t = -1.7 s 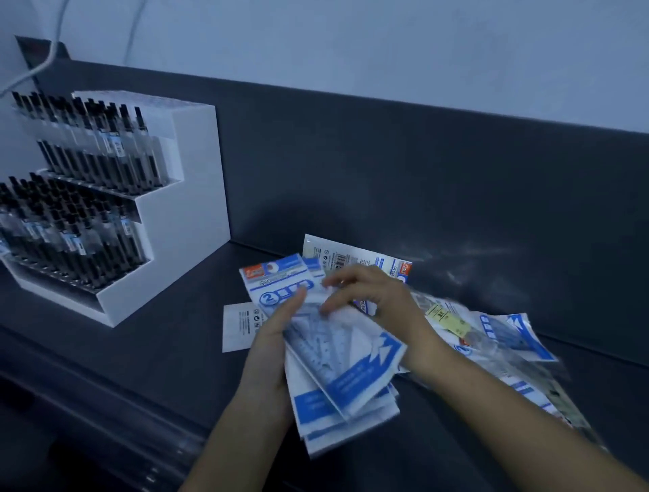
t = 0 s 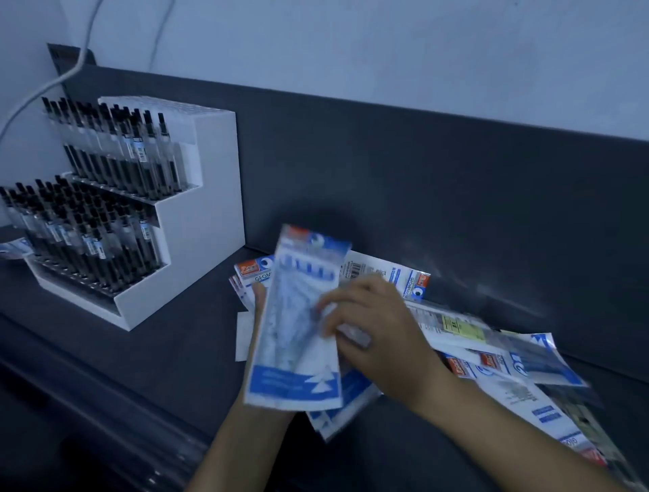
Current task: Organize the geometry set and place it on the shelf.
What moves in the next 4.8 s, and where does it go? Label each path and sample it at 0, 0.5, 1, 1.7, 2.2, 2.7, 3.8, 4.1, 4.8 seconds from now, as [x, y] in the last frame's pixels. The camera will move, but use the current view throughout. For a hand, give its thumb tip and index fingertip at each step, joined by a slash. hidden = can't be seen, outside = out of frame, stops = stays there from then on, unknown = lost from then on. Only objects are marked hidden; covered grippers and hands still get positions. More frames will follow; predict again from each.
stack of blue and white geometry set packs: hidden [312, 343] [307, 340] [318, 349] [305, 334] [401, 318] [352, 349] [378, 390] [336, 360]
right hand: [336, 320]/[326, 328] [347, 336]/[329, 320] [398, 335]/[400, 318] [379, 244]/[375, 250] [316, 303]/[323, 289] [481, 320]/[434, 324] [453, 274]/[445, 286] [347, 317]/[328, 293] [475, 291]/[487, 303]

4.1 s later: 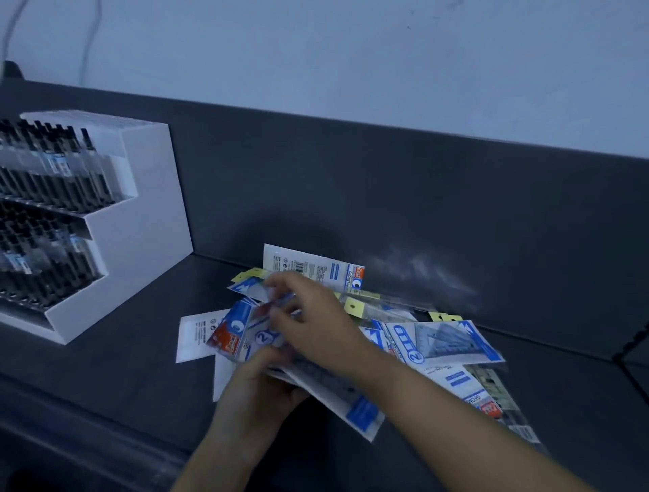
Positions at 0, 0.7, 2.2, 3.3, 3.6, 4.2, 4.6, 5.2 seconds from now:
stack of blue and white geometry set packs: [299, 370] [268, 348] [360, 343] [391, 334] [416, 331] outside outside outside
left hand: [307, 346]/[315, 334] [262, 318]/[258, 315] [393, 415]/[381, 343] [426, 376]/[413, 350] [419, 335]/[387, 279] outside outside outside
right hand: [273, 310]/[254, 288] [388, 277]/[399, 287] [374, 278]/[341, 301] [398, 291]/[374, 296] [424, 296]/[418, 292] outside outside outside

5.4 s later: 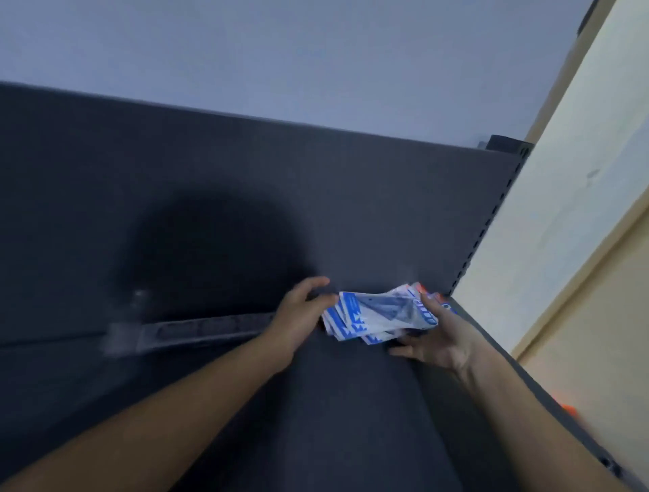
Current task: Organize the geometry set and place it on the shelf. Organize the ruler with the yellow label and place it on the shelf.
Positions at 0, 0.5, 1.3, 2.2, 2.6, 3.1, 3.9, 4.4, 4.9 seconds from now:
stack of blue and white geometry set packs: [383, 314] [414, 326] hidden hidden hidden hidden hidden hidden hidden
left hand: [335, 294]/[332, 277] [196, 374]/[207, 361] unknown
right hand: [403, 283]/[390, 309] [280, 408]/[267, 412] unknown

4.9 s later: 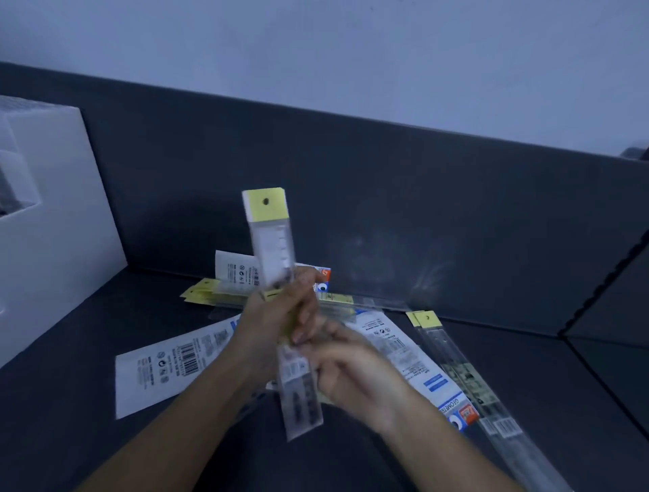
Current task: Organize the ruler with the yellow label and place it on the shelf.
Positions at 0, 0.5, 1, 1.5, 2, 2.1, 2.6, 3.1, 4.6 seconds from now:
bundle of yellow-label rulers: [284, 309] [290, 348] [290, 350] [296, 344] [286, 328] [263, 303] [266, 294] [259, 334] [240, 321]
left hand: [326, 275]/[323, 285] [292, 282]/[305, 289] [298, 291]/[308, 295] [311, 271]/[327, 286] [286, 266]/[303, 271] [263, 244]/[277, 253] [314, 278]/[325, 281] [269, 280]/[272, 283] [240, 253]/[253, 271]
right hand: [294, 365]/[291, 337] [445, 369]/[481, 365] [476, 344]/[476, 349] [384, 263]/[386, 238] [281, 315]/[305, 268] [269, 350]/[266, 326] [288, 344]/[302, 318] [329, 309]/[324, 309] [262, 318]/[247, 309]

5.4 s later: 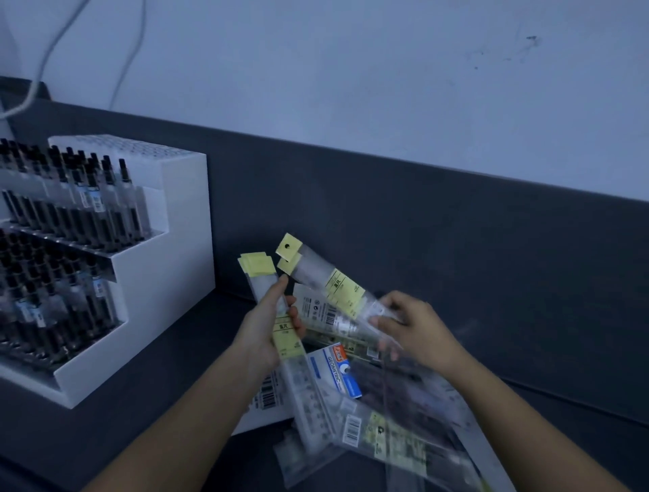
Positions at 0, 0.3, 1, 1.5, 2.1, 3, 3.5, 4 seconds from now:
bundle of yellow-label rulers: [288, 345] [292, 328] [260, 336] [278, 349] [280, 339] [306, 369] [357, 404] [426, 406]
left hand: [294, 277]/[298, 300] [289, 265]/[306, 285] [261, 286]/[260, 289] [286, 276]/[289, 297] [271, 275]/[280, 298] [307, 305]/[313, 324] [372, 325]/[375, 354] [444, 330]/[463, 343]
right hand: [371, 317]/[380, 321] [319, 339]/[309, 348] [345, 320]/[343, 318] [360, 269]/[372, 290] [365, 419]/[397, 399] [418, 434]/[446, 437] [474, 349]/[460, 333] [484, 401]/[441, 387]

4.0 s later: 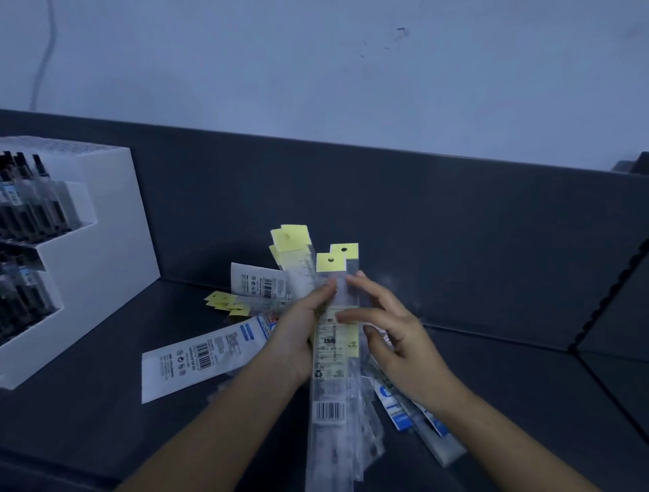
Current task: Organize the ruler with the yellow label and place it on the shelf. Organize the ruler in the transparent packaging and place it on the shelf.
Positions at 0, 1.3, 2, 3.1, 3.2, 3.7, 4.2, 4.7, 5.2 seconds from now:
bundle of yellow-label rulers: [327, 340] [347, 308] [306, 310] [428, 344] [487, 364] [598, 379] [617, 366] stops
ruler in transparent packaging: hidden hidden hidden hidden hidden hidden [302, 369] [302, 369] [308, 349]
left hand: [341, 278]/[359, 288] [377, 295]/[379, 283] [344, 269]/[339, 264] [481, 315]/[489, 315] [494, 325]/[503, 320] [620, 368]/[596, 352] [536, 373]/[525, 354] [379, 418]/[379, 388] [320, 338]/[332, 337]
right hand: [373, 330]/[332, 321] [375, 341]/[387, 334] [308, 397]/[318, 313] [565, 366]/[568, 380] [647, 378]/outside outside [640, 405]/[638, 409] [367, 354]/[374, 342] [358, 393]/[337, 362]

